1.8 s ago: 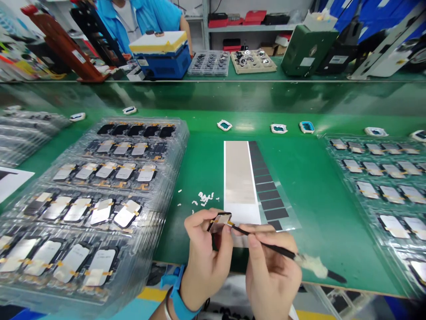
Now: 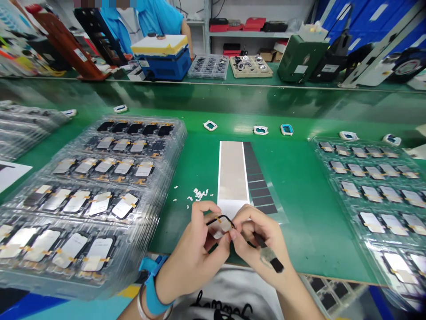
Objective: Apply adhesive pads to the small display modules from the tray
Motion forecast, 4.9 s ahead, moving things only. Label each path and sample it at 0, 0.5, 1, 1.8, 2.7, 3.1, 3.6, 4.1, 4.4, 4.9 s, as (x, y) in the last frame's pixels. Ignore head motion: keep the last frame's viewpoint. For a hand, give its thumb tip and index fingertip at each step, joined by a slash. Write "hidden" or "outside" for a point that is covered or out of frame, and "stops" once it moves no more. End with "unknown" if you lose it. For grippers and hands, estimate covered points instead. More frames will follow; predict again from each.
black tweezers with taped handle: (264, 248) (263, 243) (250, 262) (256, 251) (263, 247) (264, 242) (267, 243) (285, 240) (276, 226) (278, 223)
small display module: (220, 227) (225, 221) (222, 222) (227, 225) (228, 229) (225, 224) (226, 220) (225, 220) (229, 224) (229, 224)
left hand: (224, 231)/(222, 216) (219, 230)/(221, 221) (218, 224)/(223, 226) (219, 221)/(222, 231) (220, 222)/(220, 233) (222, 231)/(220, 216) (219, 222)/(222, 223) (223, 219)/(226, 222) (225, 225)/(231, 226) (225, 223)/(232, 225)
right hand: (231, 231)/(237, 237) (232, 224)/(241, 236) (232, 229)/(229, 230) (234, 229)/(234, 234) (235, 232)/(237, 238) (234, 226)/(236, 232) (229, 228)/(232, 225) (242, 216)/(240, 220) (235, 224)/(237, 228) (235, 222)/(234, 230)

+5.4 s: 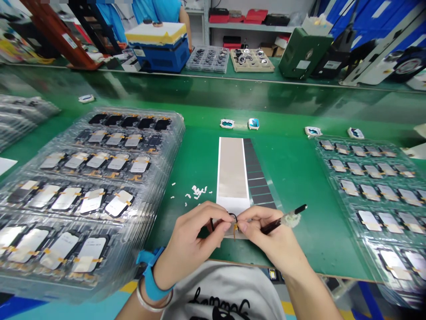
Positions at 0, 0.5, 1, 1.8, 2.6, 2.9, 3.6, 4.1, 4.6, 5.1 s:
black tweezers with taped handle: (280, 221) (277, 219) (280, 217) (282, 217) (278, 213) (270, 212) (271, 211) (268, 212) (284, 217) (285, 213)
small display module: (230, 224) (227, 223) (226, 219) (226, 219) (223, 219) (223, 221) (221, 219) (218, 217) (179, 169) (149, 132)
left hand: (225, 222)/(232, 224) (226, 220)/(233, 222) (229, 227)/(232, 218) (231, 225)/(233, 222) (230, 222)/(228, 221) (228, 224)/(229, 222) (231, 220)/(225, 216) (225, 219)/(224, 216) unknown
right hand: (235, 222)/(234, 229) (233, 221)/(238, 226) (235, 217)/(239, 224) (237, 218)/(239, 225) (237, 218)/(238, 226) (230, 221)/(238, 224) (227, 222)/(237, 222) (228, 222)/(235, 223) (246, 218)/(249, 226) (261, 199)/(260, 209)

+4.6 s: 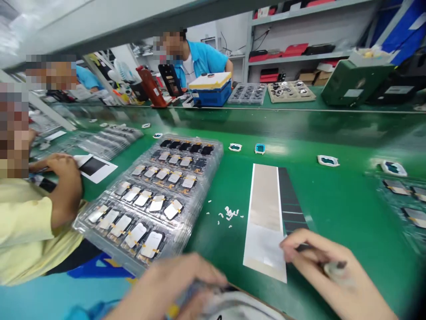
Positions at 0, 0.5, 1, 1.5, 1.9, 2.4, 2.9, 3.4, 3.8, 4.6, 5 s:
black tweezers with taped handle: (326, 265) (327, 261) (344, 259) (360, 257) (354, 237) (311, 262) (271, 263) (271, 260) (269, 259) (277, 214) (249, 217)
small display module: (218, 190) (199, 158) (200, 163) stops
small display module: (166, 144) (166, 144) (166, 144) (166, 144) (167, 142) (253, 229) (240, 227) (239, 228) (240, 228) (233, 197) (227, 193)
right hand: (279, 253)/(282, 263) (297, 236)/(296, 248) unknown

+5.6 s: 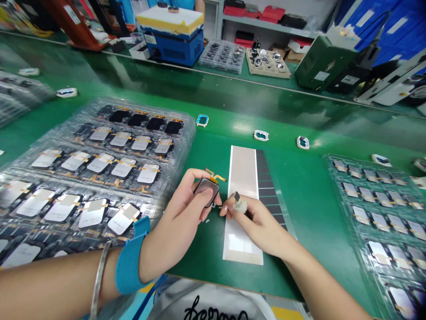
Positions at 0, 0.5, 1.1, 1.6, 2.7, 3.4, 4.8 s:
black tweezers with taped handle: (241, 206) (240, 209) (235, 206) (265, 194) (321, 210) (320, 268) (334, 265)
small display module: (207, 192) (208, 191) (215, 197) (224, 211) (234, 226) (237, 268) hidden
beige adhesive pad: hidden hidden hidden hidden hidden (255, 259) (268, 260)
left hand: (214, 186)/(215, 184) (213, 188)/(214, 183) (218, 190)/(218, 192) (230, 208)/(226, 213) (234, 224)/(236, 232) (227, 270)/(245, 270) unknown
right hand: (230, 210)/(222, 217) (227, 218)/(222, 224) (230, 212)/(220, 208) (233, 207)/(230, 217) (294, 200)/(267, 214) (281, 257)/(279, 263) (308, 258)/(311, 262)

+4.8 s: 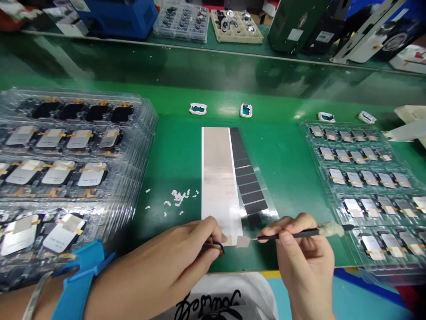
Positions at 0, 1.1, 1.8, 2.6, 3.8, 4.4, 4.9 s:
black tweezers with taped handle: (306, 233) (271, 225) (274, 224) (275, 166) (276, 223) (242, 262) (232, 257)
small display module: hidden (196, 208) (195, 207) hidden outside stops
small display module: (45, 109) (45, 109) (45, 109) (45, 109) (196, 313) (196, 221) (195, 216)
beige adhesive pad: (243, 241) (202, 208) (201, 208) hidden hidden hidden hidden
right hand: (281, 231)/(285, 234) (241, 209)/(248, 214) (243, 210)/(250, 214) (238, 170)/(244, 170) (256, 210)/(239, 209) (219, 221)/(215, 216) (222, 213)/(208, 207)

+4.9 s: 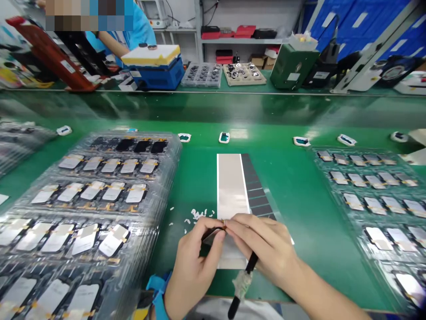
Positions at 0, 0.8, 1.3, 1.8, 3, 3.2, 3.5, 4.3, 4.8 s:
black tweezers with taped handle: (246, 274) (240, 269) (233, 262) (223, 208) (259, 236) (283, 233) (310, 277) (319, 275) (314, 258)
small display module: (212, 234) (208, 233) (209, 233) (235, 262) (213, 233) (218, 235) (235, 247) (229, 240) (223, 242)
beige adhesive pad: hidden hidden hidden hidden hidden hidden (242, 264) (252, 269) (242, 239)
left hand: (220, 231)/(225, 233) (218, 227)/(222, 229) (216, 227)/(222, 227) (237, 260)/(243, 269) (216, 231)/(216, 229) (219, 230)/(221, 234) (238, 249)/(238, 253) (234, 238)/(236, 239) (235, 239)/(230, 237)
right hand: (236, 232)/(224, 225) (228, 223)/(221, 220) (224, 223)/(218, 223) (214, 213)/(219, 223) (220, 229)/(220, 237) (258, 225)/(245, 244) (274, 265)/(267, 275) (290, 266)/(285, 268) (276, 245)/(285, 246)

